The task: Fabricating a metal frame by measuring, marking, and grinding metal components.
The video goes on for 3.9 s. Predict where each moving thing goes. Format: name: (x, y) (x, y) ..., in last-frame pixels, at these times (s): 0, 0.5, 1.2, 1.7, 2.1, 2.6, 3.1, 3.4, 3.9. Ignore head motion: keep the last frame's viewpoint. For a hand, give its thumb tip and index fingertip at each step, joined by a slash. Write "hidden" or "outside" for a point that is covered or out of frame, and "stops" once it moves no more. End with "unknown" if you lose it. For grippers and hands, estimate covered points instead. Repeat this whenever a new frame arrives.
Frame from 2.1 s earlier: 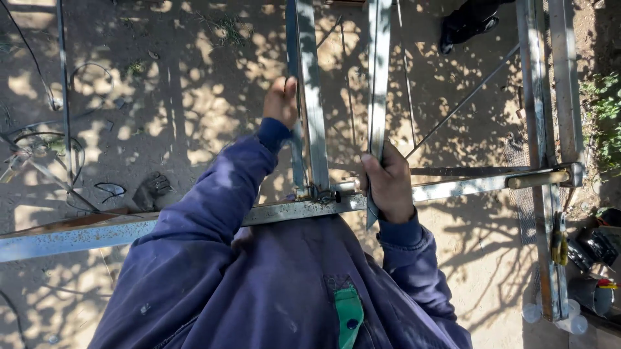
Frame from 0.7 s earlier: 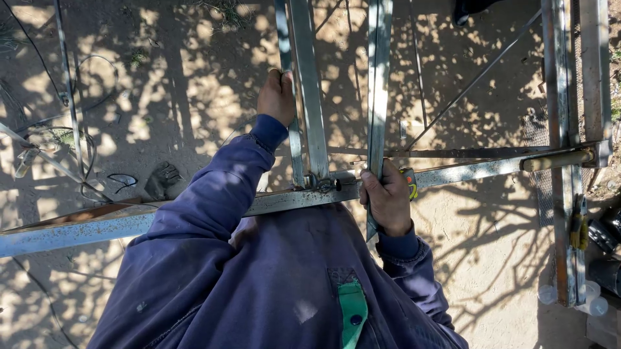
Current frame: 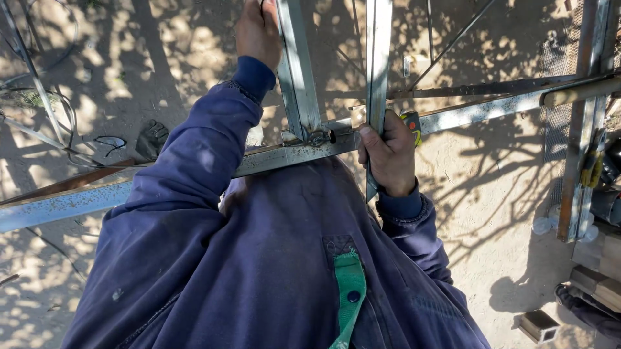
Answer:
galvanized metal strip with mitred end: (284, 63) (277, 20) (177, 56) outside outside outside hidden hidden hidden
galvanized metal strip with mitred end: (380, 73) (378, 47) outside (154, 3) (99, 26) (126, 58) (276, 59) (358, 13) outside
galvanized metal strip with mitred end: (373, 73) (370, 47) outside (101, 39) (22, 58) (69, 77) (264, 67) (369, 23) outside
left hand: (265, 1)/(270, 1) (281, 1)/(274, 17) (213, 61)/(193, 53) outside outside outside (277, 86)/(276, 87) (392, 78)/(382, 82) (470, 107)/(449, 95)
right hand: (363, 126)/(365, 133) (363, 124)/(363, 133) (347, 120)/(347, 128) (205, 160)/(211, 171) (138, 196)/(151, 200) (153, 206)/(156, 214) (286, 207)/(285, 214) (374, 194)/(372, 196) (436, 190)/(443, 201)

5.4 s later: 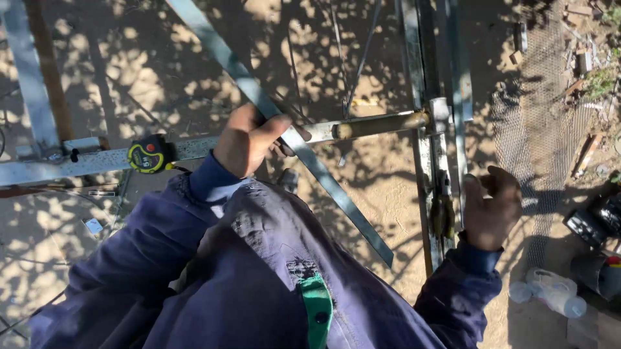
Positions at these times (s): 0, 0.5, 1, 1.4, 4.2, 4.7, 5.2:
galvanized metal strip with mitred end: (272, 114) (125, 87) (22, 26) (66, 45) (10, 63) (12, 82) (82, 110)
left hand: (287, 115)/(293, 120) (131, 37)/(148, 41) (41, 6)/outside (122, 19)/(97, 7) unknown
right hand: (461, 175)/(480, 168) (174, 156)/(187, 165) (41, 54)/(56, 76) (44, 47)/(61, 72) (64, 77)/(82, 93) (49, 73)/(76, 85) (71, 85)/(86, 85)

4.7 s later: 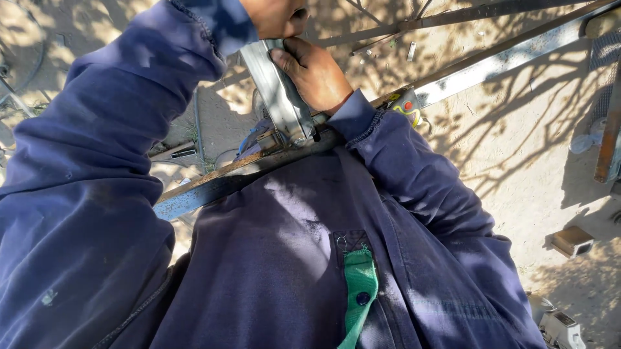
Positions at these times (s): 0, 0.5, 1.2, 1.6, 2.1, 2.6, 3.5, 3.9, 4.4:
galvanized metal strip with mitred end: (285, 78) (290, 84) (264, 26) (261, 36) (249, 49) (234, 24) stops
yellow and black tape measure: (405, 107) (405, 107) (405, 107) (405, 107) (400, 107) (338, 151) (373, 248) (397, 271) (361, 223)
right hand: (276, 52)/(279, 56) (278, 58)/(277, 52) (311, 111)/(315, 125) (311, 140)/(313, 149) (372, 134)/(406, 101) (326, 162)/(336, 124) (370, 220)/(367, 224) (393, 235)/(388, 238) (366, 189)/(358, 193)

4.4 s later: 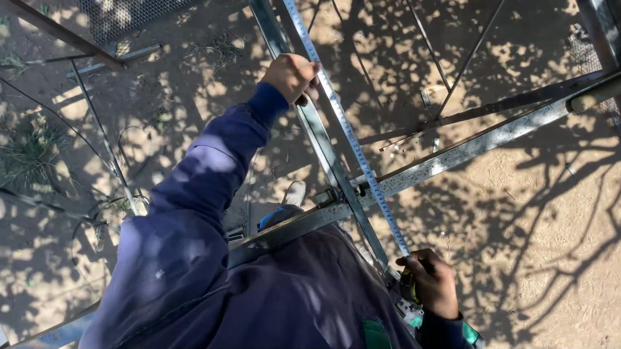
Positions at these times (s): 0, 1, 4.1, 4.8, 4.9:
yellow and black tape measure: (409, 287) (384, 250) (376, 246) stops
left hand: (319, 62)/(308, 85) (320, 74)/(327, 71) (340, 161)/(343, 153) (342, 165)/(334, 152) (342, 159)/(334, 152)
right hand: (410, 258)/(402, 263) (380, 225)/(381, 230) (370, 222)/(371, 227) (364, 223)/(363, 218) (366, 223)/(364, 218)

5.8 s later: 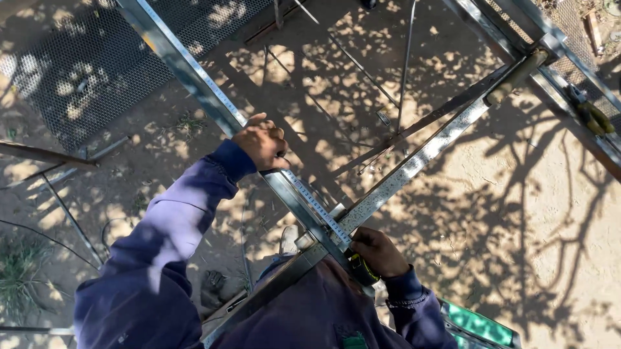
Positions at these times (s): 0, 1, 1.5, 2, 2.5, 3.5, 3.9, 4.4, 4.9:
yellow and black tape measure: (362, 269) (369, 272) (366, 272) (363, 269) (362, 275) (363, 276) (362, 276) (363, 274) (378, 277)
left hand: (291, 164)/(280, 152) (299, 172)/(289, 158) (296, 173)/(288, 155) (297, 187)/(294, 169) (300, 197)/(295, 190) (303, 197)/(294, 189) (301, 198)/(292, 190) (301, 198)/(296, 188) (317, 193)/(309, 182)
right hand: (348, 249)/(348, 247) (359, 252)/(355, 249) (350, 250)/(349, 250) (355, 246)/(356, 252) (353, 250)/(352, 252) (356, 251)/(354, 253) (353, 250)/(354, 252) (350, 249)/(350, 248) (364, 253)/(366, 259)

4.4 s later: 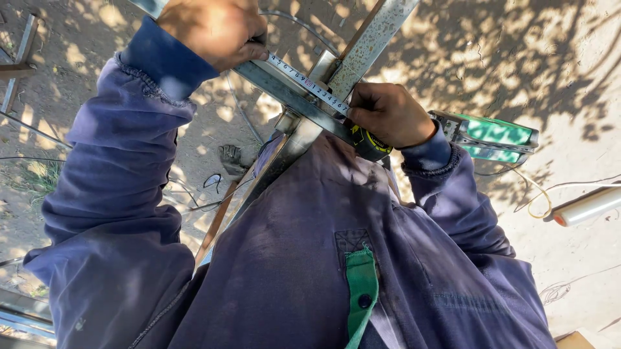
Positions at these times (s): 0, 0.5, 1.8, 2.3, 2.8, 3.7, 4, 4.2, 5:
yellow and black tape measure: (370, 142) (390, 145) (409, 213) (409, 220) (410, 219) (419, 209) (417, 204) stops
left hand: (265, 54)/(254, 40) (282, 43)/(264, 25) outside outside/(149, 7) outside/(153, 22) (163, 27)/(151, 57) (339, 154)/(353, 130) (347, 148)/(355, 129) (344, 145)/(349, 127)
right hand: (350, 114)/(349, 113) (368, 116)/(372, 123) (406, 178)/(407, 183) (414, 177)/(413, 182) (414, 173)/(414, 179) (409, 174)/(410, 177) (400, 172)/(404, 177) stops

